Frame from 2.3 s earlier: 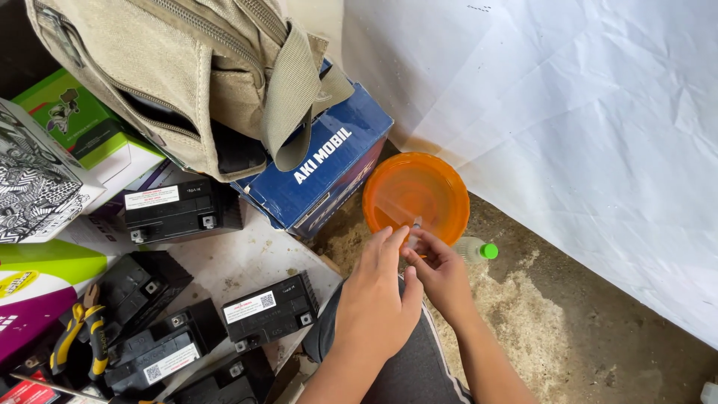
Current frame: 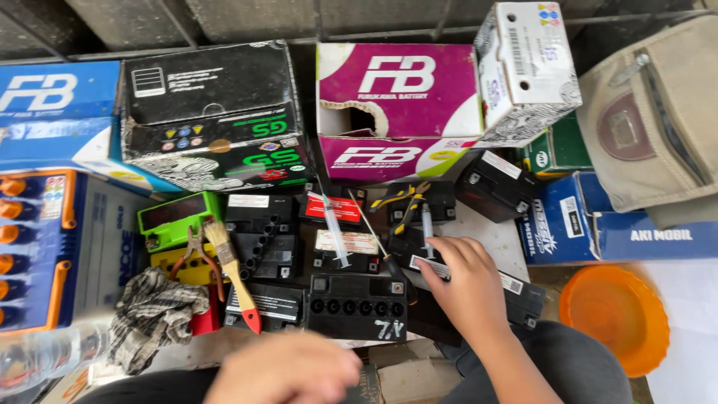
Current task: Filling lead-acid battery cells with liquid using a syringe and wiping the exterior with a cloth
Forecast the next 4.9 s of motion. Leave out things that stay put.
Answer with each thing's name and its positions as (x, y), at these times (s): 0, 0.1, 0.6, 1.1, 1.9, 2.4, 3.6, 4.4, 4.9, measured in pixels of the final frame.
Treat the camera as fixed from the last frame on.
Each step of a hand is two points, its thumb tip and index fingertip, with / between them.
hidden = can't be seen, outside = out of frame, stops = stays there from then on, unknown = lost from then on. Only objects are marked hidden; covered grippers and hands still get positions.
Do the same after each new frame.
black battery cell cap strip: (260, 247) (260, 247) (263, 237) (266, 229) (359, 306) (351, 307) (344, 312) (348, 313) (352, 312)
left hand: (331, 393)/(346, 388) (274, 314)/(286, 300) (266, 247)/(265, 218) (276, 239)/(269, 204) (351, 315)/(362, 251) (314, 312)/(328, 266) (313, 313)/(328, 281) (321, 305)/(329, 262) (320, 307)/(321, 251)
right hand: (419, 264)/(428, 239) (423, 261)/(433, 240) (442, 248)/(445, 233) (452, 248)/(452, 236) (386, 319)/(379, 296) (396, 318)/(392, 298) (388, 323)/(382, 298) (390, 328)/(383, 304) (401, 317)/(389, 302)

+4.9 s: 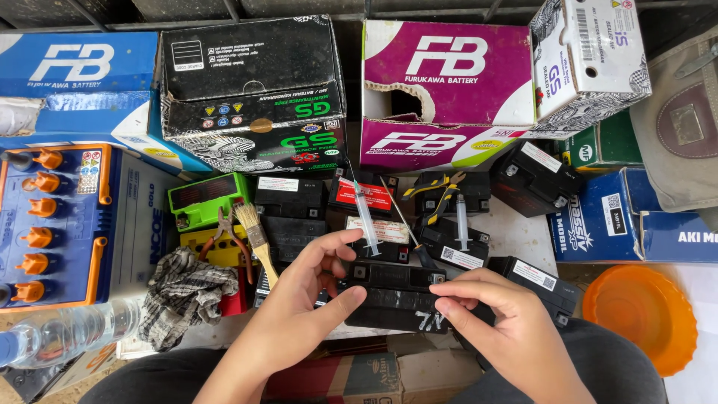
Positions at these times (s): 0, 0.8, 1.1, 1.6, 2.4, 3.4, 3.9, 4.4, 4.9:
left hand: (359, 293)/(360, 236) (367, 289)/(376, 249) (393, 293)/(395, 255) (394, 290)/(399, 257) (399, 290)/(398, 263) (387, 295)/(392, 292) (370, 283)/(381, 245) (374, 290)/(384, 256) (398, 298)/(391, 249)
right hand: (442, 307)/(429, 291) (426, 301)/(429, 271) (424, 297)/(416, 258) (419, 291)/(409, 253) (415, 290)/(409, 256) (407, 307)/(413, 288) (415, 288)/(415, 242) (415, 292)/(414, 248) (433, 295)/(421, 259)

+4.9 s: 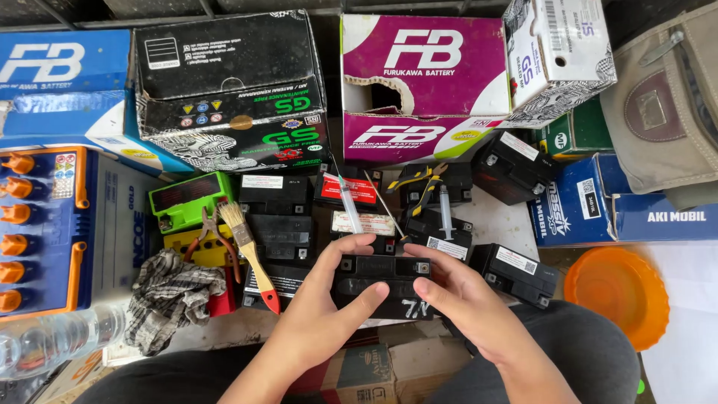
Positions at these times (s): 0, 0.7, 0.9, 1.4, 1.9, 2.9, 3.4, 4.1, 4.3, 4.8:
left hand: (380, 287)/(373, 240) (353, 284)/(355, 234) (352, 285)/(349, 231) (375, 291)/(371, 235) (375, 289)/(364, 232) (358, 284)/(367, 251) (362, 283)/(367, 251) (346, 287)/(361, 245) (355, 282)/(362, 242) (369, 286)/(360, 243)
right hand: (415, 282)/(403, 249) (417, 280)/(409, 246) (417, 285)/(408, 248) (404, 286)/(411, 238) (402, 288)/(408, 246) (404, 292)/(413, 233) (395, 290)/(402, 243) (398, 288)/(406, 239) (400, 288)/(411, 235) (389, 289)/(396, 245)

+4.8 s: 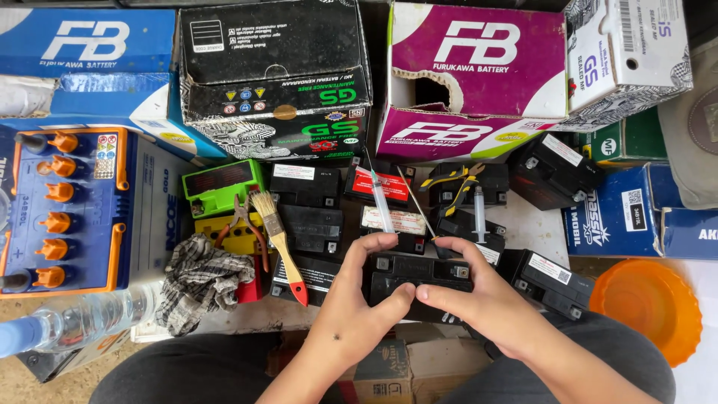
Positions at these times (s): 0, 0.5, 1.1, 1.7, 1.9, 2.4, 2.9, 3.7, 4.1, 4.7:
black battery cell cap strip: (417, 288) (417, 286) (415, 290) (572, 340) (693, 358) hidden hidden hidden hidden outside
black battery with white handwritten mark: (418, 288) (418, 286) (415, 289) (573, 340) (691, 364) outside outside outside outside (717, 325)
left hand: (406, 286)/(396, 241) (405, 289)/(390, 231) (404, 325)/(396, 251) (553, 386)/(561, 289) outside/(708, 314) outside/(676, 297) outside outside outside outside/(692, 287)
right hand: (422, 289)/(429, 244) (447, 282)/(449, 237) (430, 347)/(449, 253) (593, 393)/(607, 308) outside/(707, 352) outside/(711, 373) outside/(717, 361) outside/(712, 349) outside/(716, 344) outside

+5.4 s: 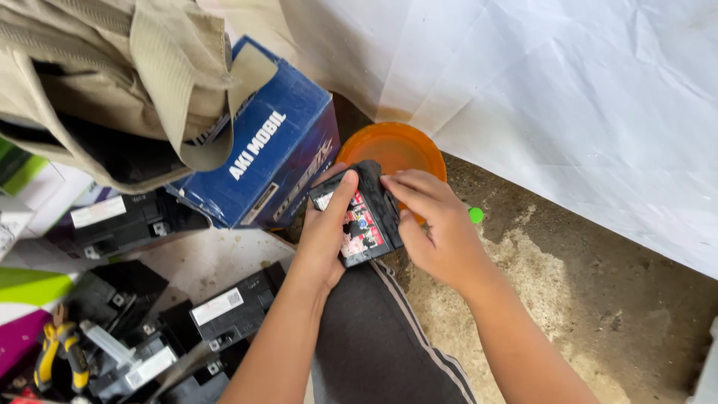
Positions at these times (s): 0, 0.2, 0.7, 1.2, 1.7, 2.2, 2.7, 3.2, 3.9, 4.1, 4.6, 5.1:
black battery cell cap strip: (380, 205) (378, 201) (376, 194) (374, 196) (371, 193) hidden hidden hidden hidden hidden (313, 257) outside
black battery with white handwritten mark: (359, 213) (358, 210) (357, 209) (357, 210) (353, 207) (379, 179) (393, 181) (412, 193) (401, 193) (390, 190) (298, 279) outside
left hand: (352, 173)/(345, 168) (356, 167)/(348, 165) (352, 159)/(334, 181) (350, 160)/(347, 184) (344, 160)/(338, 182) (410, 191)/(361, 155) (421, 200)/(384, 157) (439, 216)/(411, 170) (424, 210)/(402, 162) (418, 219)/(364, 156) (252, 316)/(203, 253) outside
right hand: (405, 209)/(386, 181) (407, 207)/(383, 179) (406, 204)/(393, 196) (410, 214)/(393, 202) (399, 203)/(381, 185) (425, 259)/(449, 232) (424, 263)/(449, 241) (427, 266)/(451, 242) (426, 264)/(454, 242) (421, 265)/(456, 234) (316, 332)/(327, 256) outside

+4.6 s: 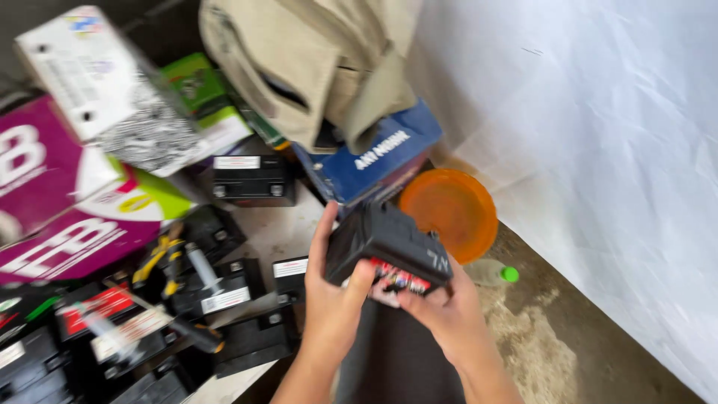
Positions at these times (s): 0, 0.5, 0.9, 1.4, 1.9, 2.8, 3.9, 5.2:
black battery cell cap strip: (406, 240) (189, 398) outside outside (137, 403) hidden hidden hidden
black battery with white handwritten mark: (388, 254) (191, 400) outside outside (137, 402) outside hidden outside
left hand: (367, 261)/(335, 207) outside outside outside outside outside outside outside
right hand: (403, 294)/(413, 245) outside/(195, 353) outside/(110, 381) outside/(104, 359) outside/(172, 334) outside outside outside

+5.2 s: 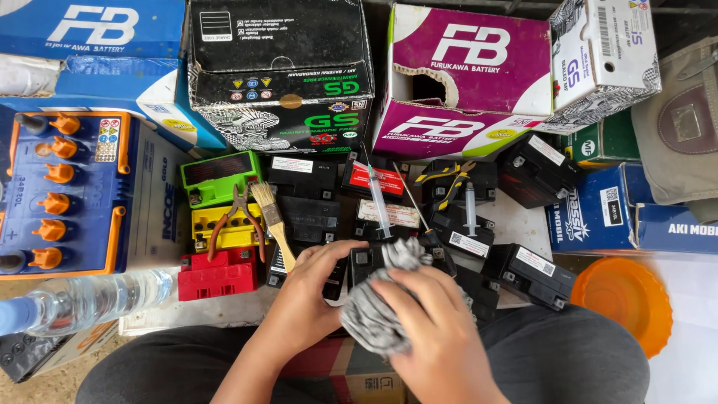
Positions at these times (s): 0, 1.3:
black battery with white handwritten mark: (370, 269) (397, 276)
checkered grey cloth: (387, 303) (446, 308)
left hand: (362, 300)/(365, 249) (378, 314)/(366, 247)
right hand: (396, 330)/(378, 283) (455, 331)/(450, 280)

